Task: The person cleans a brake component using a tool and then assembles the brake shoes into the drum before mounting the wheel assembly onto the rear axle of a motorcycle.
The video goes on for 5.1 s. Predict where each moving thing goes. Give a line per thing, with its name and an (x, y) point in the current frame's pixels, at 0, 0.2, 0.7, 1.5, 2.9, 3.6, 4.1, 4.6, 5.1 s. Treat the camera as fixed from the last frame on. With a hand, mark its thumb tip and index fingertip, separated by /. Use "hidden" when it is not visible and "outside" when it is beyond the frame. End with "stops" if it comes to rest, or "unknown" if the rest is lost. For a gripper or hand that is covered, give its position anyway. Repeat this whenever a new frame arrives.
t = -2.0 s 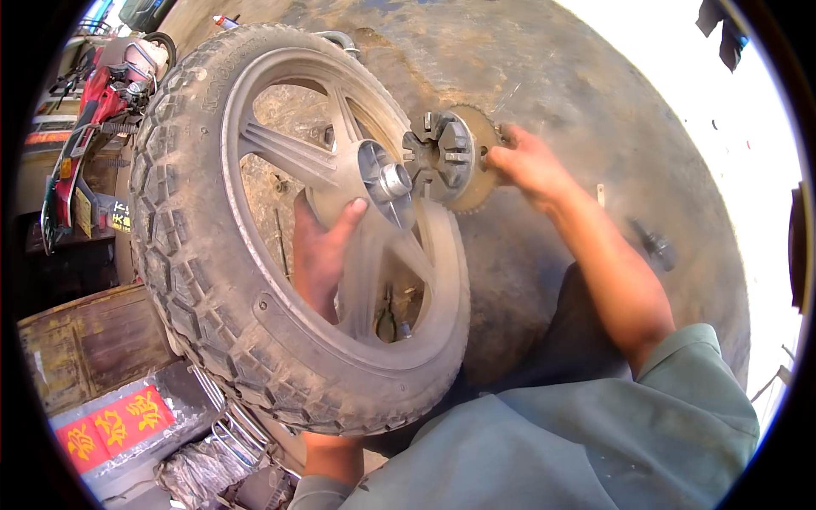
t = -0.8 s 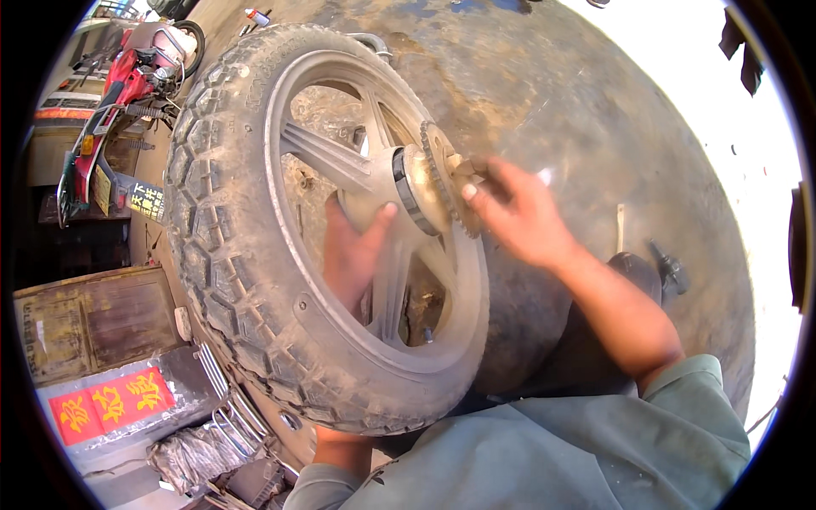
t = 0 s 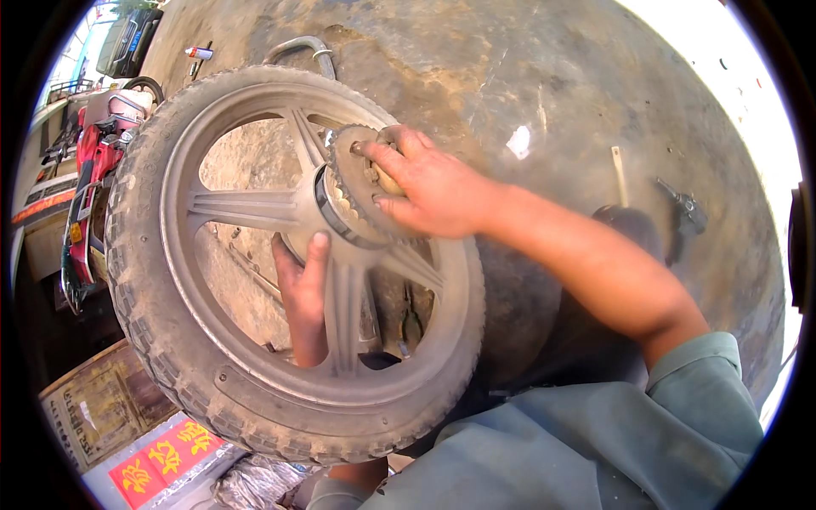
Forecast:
sprocket with hub carrier: (363, 186) (379, 176) (373, 183) (361, 190) (382, 180) (398, 173) (400, 161) (407, 160) (393, 170)
left hand: (323, 228)/(301, 208) (328, 225)/(304, 205) (326, 230)/(302, 210) (321, 235)/(300, 214) (326, 222)/(313, 212) (343, 223)/(306, 198) (340, 210)/(313, 180) (356, 210)/(317, 176) (351, 218)/(313, 182)
right hand: (386, 201)/(373, 143) (386, 194)/(378, 138) (380, 198)/(369, 146) (381, 214)/(351, 170) (394, 194)/(362, 117) (421, 178)/(379, 111) (390, 113)/(375, 112) (406, 125)/(390, 104) (392, 135)/(375, 109)

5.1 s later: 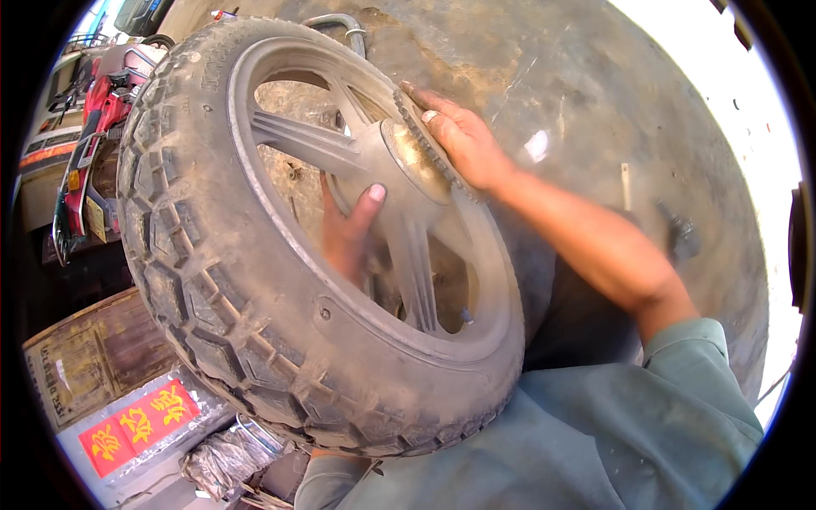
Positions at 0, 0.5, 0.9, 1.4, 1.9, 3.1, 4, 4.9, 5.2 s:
motorcycle wheel with tire: (326, 229) (332, 232) (341, 231) (357, 226) (351, 232) (343, 223) (339, 224) (340, 223) (346, 238)
sprocket with hub carrier: (423, 150) (425, 153) (437, 146) (442, 148) (429, 156) (434, 155) (428, 154) hidden hidden
right hand: (430, 116)/(413, 91) (427, 119)/(410, 98) (441, 110)/(429, 91) (443, 101)/(429, 106) (444, 90)/(410, 107) (435, 73)/(406, 74) (441, 51)/(429, 54) (284, 248)/(307, 74) (307, 377)/(92, 272)

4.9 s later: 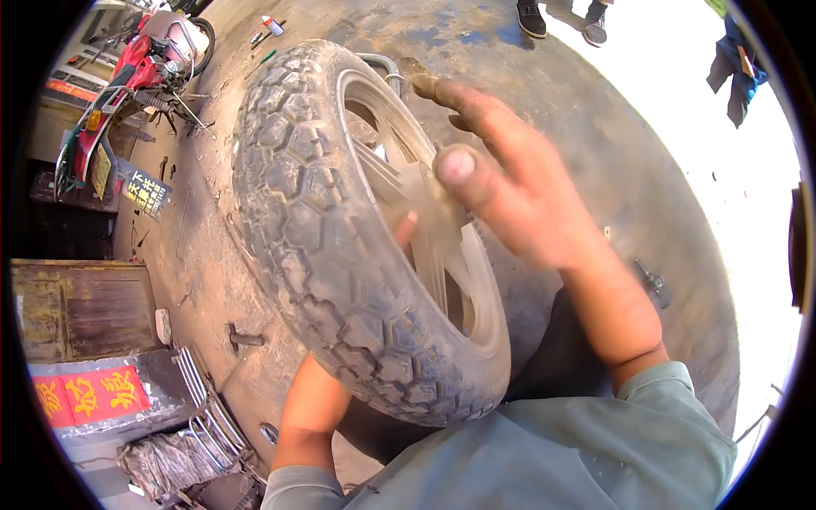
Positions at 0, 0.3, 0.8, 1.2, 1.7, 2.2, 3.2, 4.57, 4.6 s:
motorcycle wheel with tire: (372, 232) (408, 228) (381, 206) (418, 177) (452, 163) (430, 200) (578, 242) (617, 257) (616, 260)
sprocket with hub carrier: hidden hidden (389, 194) (418, 171) (385, 203) (385, 203) (385, 203) (460, 175) (459, 178)
left hand: (411, 214)/(371, 179) (423, 203)/(373, 172) (417, 224)/(378, 181) (437, 213)/(404, 164) (313, 287)/(248, 219) (399, 364)/(333, 231) (514, 285)/(513, 246) (453, 172)/(447, 160) (456, 176)/(447, 162)
right hand: (429, 187)/(434, 92) (392, 313)/(233, 129) (255, 181)/(306, 70) outside outside (612, 39)/(607, 40) (558, 207)/(569, 181) (611, 220)/(622, 197) (611, 223)/(622, 201)

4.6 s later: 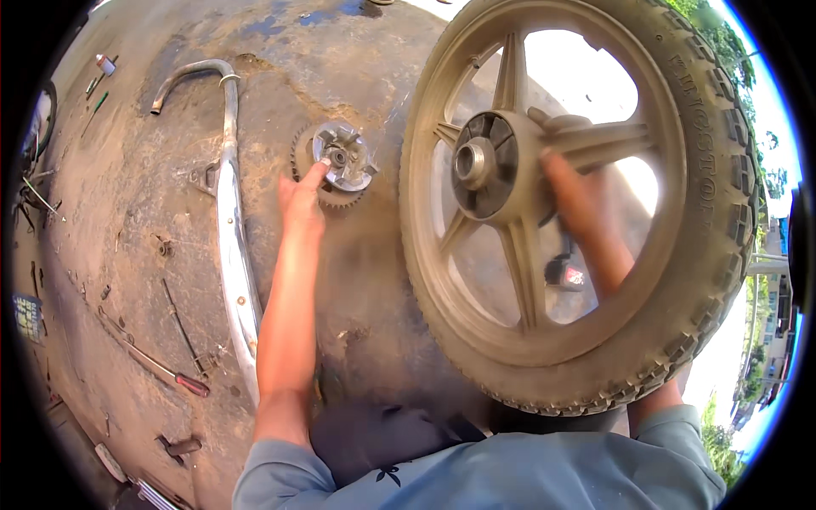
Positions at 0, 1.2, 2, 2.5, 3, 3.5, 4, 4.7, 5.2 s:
motorcycle wheel with tire: (564, 194) (577, 214) (576, 212) (538, 198) (536, 200) (541, 195) (547, 195) (539, 205) (539, 211)
sprocket with hub carrier: (334, 162) (495, 191) (528, 210) (442, 360) (511, 162) (508, 156) (518, 157) (502, 166) (499, 169)
long steel axle bolt: (181, 324) (181, 324) (181, 324) (181, 324) (181, 324) (177, 318) (201, 314) (186, 323) (167, 362)
left hand: (325, 164)/(308, 153) (461, 213)/(418, 181) (479, 240)/(457, 190) (469, 263)/(461, 226) (200, 360)/(200, 365) (195, 344)/(194, 354) (215, 345)/(200, 347) (192, 317)/(183, 318) (194, 367)/(188, 364)
right hand: (547, 156)/(548, 129) (523, 166)/(528, 134) (531, 156)/(532, 126) (568, 154)/(563, 137) (591, 145)/(583, 137) (598, 141)/(588, 133) (598, 140)/(587, 132) (599, 151)/(591, 147) (598, 139)/(589, 145)

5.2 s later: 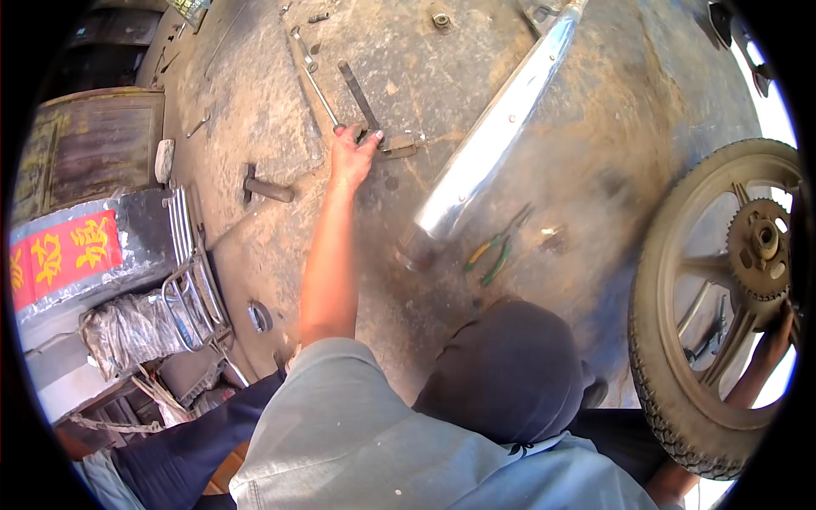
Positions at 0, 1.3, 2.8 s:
motorcycle wheel with tire: (729, 303) (762, 320) (765, 323)
long steel axle bolt: (361, 102) (712, 187) (728, 167)
left hand: (379, 130)/(371, 124) (663, 165)/(649, 156) (720, 155)/(713, 124)
right hand: (789, 303)/(782, 301) (779, 300)/(790, 284) (778, 289)/(788, 274)

